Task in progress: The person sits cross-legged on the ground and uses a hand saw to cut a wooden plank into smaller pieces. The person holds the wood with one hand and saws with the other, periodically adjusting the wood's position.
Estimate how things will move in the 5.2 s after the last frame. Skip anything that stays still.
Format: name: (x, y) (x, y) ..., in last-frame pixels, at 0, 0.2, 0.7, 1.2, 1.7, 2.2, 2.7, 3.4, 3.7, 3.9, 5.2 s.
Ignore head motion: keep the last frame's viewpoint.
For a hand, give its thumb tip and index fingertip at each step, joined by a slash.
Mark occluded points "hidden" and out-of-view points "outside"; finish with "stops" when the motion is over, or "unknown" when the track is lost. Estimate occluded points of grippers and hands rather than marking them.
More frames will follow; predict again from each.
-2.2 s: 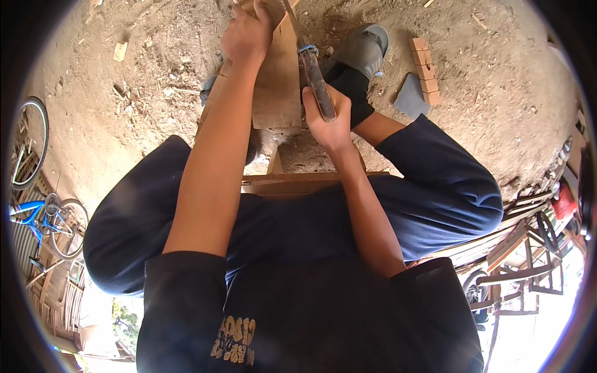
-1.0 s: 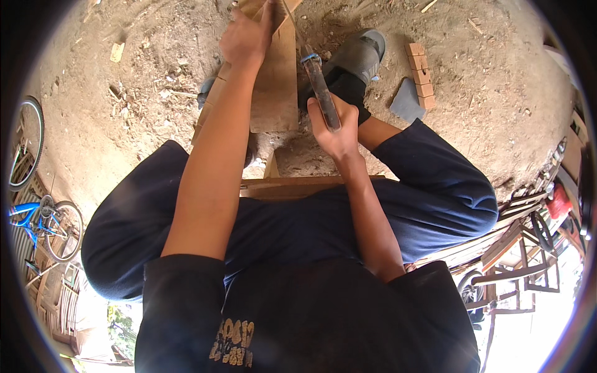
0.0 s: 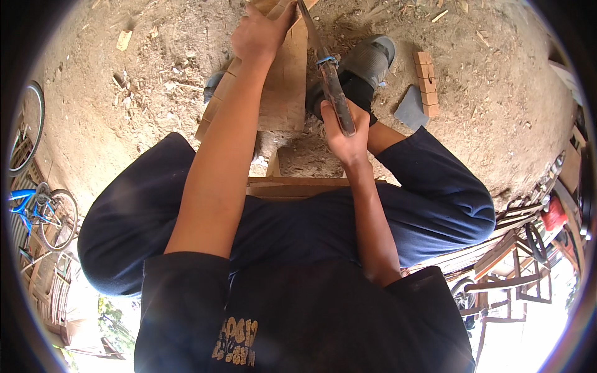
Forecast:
hand saw with blue tie: (326, 62) (322, 56) (319, 72) (318, 47) (321, 69) (317, 49) (319, 66) (318, 70) (313, 61) (317, 59) (311, 67)
long wooden strip with saw cuts: (265, 13) (264, 12) (264, 13) (264, 12) (266, 14) (267, 16) (265, 15) (268, 14) (273, 16) (279, 24) (275, 34)
left hand: (297, 5)/(243, 3) (293, 5)/(243, 2) (287, 6)/(244, 3) (287, 6)/outside (286, 5)/(253, 2) (285, 6)/(253, 2) (285, 4)/(251, 3) (288, 7)/(245, 4) (294, 16)/(250, 4) (292, 37)/(265, 6) (284, 48)/(265, 20)
right hand: (325, 103)/(328, 115) (319, 99)/(320, 110) (317, 111)/(320, 121) (315, 91)/(316, 101) (316, 108)/(318, 117) (313, 91)/(316, 100) (313, 106)/(314, 114) (313, 107)/(315, 117) (308, 100)/(309, 109) (310, 100)/(311, 109) (303, 107)/(306, 121)

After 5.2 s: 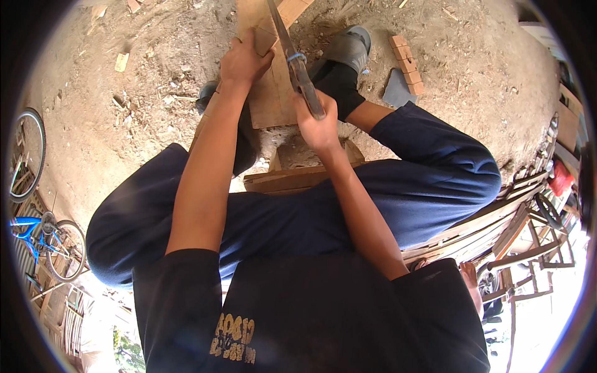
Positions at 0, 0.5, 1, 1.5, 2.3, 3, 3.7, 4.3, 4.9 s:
hand saw with blue tie: (296, 59) (292, 70) (294, 55) (295, 73) (293, 59) (291, 56) (292, 55) (297, 75) (302, 79)
right hand: (294, 95)/(299, 108) (291, 105)/(296, 117) (292, 95)/(295, 107) (295, 105)/(299, 118) (295, 95)/(297, 105) (291, 96)/(294, 105) (292, 95)/(296, 107) (298, 114)/(301, 124) (304, 119)/(310, 132)

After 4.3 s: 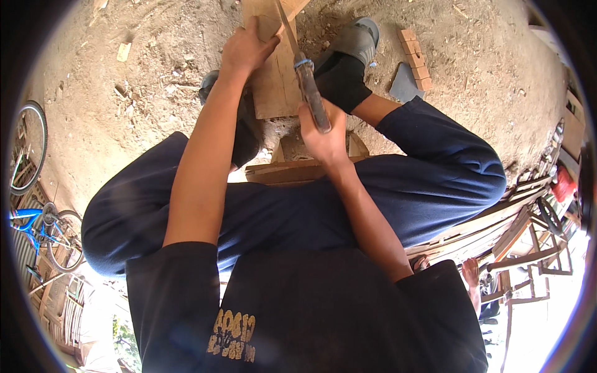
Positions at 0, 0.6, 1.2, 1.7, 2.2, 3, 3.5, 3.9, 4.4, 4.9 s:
hand saw with blue tie: (303, 64) (308, 69) (310, 85) (312, 88) (311, 88) (311, 79) (297, 40) (300, 44) (303, 57) (308, 75)
right hand: (303, 104)/(305, 115) (309, 110)/(315, 124) (310, 128)/(315, 141) (310, 131)/(314, 143) (308, 130)/(312, 143) (309, 117)/(312, 128) (297, 81)/(301, 93) (299, 86)/(303, 100) (302, 97)/(307, 108) (308, 112)/(310, 122)

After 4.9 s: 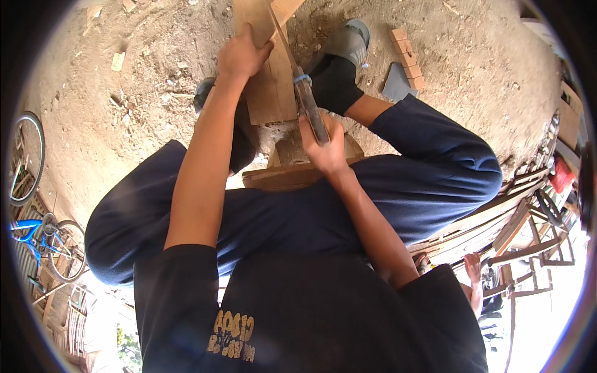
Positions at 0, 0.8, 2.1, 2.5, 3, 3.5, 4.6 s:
hand saw with blue tie: (301, 79) (350, 48) stops
left hand: (271, 43)/(250, 36) (270, 45)/(256, 20) (271, 45)/(254, 16) (272, 43)/(258, 11) (271, 42)/(259, 11) (272, 42)/(259, 12) (272, 42)/(269, 14)
right hand: (302, 116)/(305, 126) (344, 83)/(344, 93) (339, 84)/(339, 95) stops

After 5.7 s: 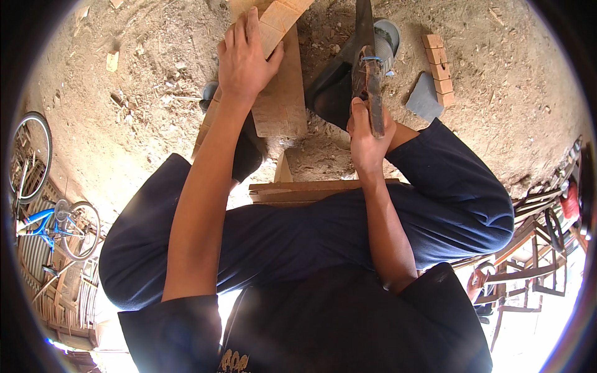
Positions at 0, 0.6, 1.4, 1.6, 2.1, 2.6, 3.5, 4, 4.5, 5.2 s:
long wooden strip with saw cuts: (266, 43) (267, 43) (266, 43) (265, 43) (267, 42) (252, 37) (239, 50) stops
left hand: (278, 42)/(256, 7) (281, 42)/(271, 6) (281, 40)/(256, 6) (282, 41)/(256, 6) (280, 40)/(258, 9) (274, 40)/(246, 18) (258, 63)/(223, 48) (256, 59)/(225, 51) stops

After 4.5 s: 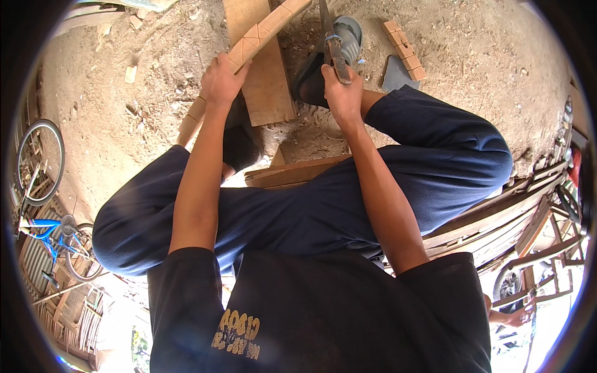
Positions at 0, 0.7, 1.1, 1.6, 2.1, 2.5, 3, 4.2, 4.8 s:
long wooden strip with saw cuts: (236, 59) (236, 58) (236, 58) (240, 60) (241, 60) (241, 60) (241, 60) (247, 61) (252, 62)
left hand: (249, 63)/(225, 61) (250, 62)/(225, 61) (249, 64)/(228, 62) (247, 68)/(230, 60) (246, 69)/(231, 59) (246, 69)/(230, 60) (246, 69)/(230, 59) (259, 68)/(239, 57) (264, 72)/(241, 52)

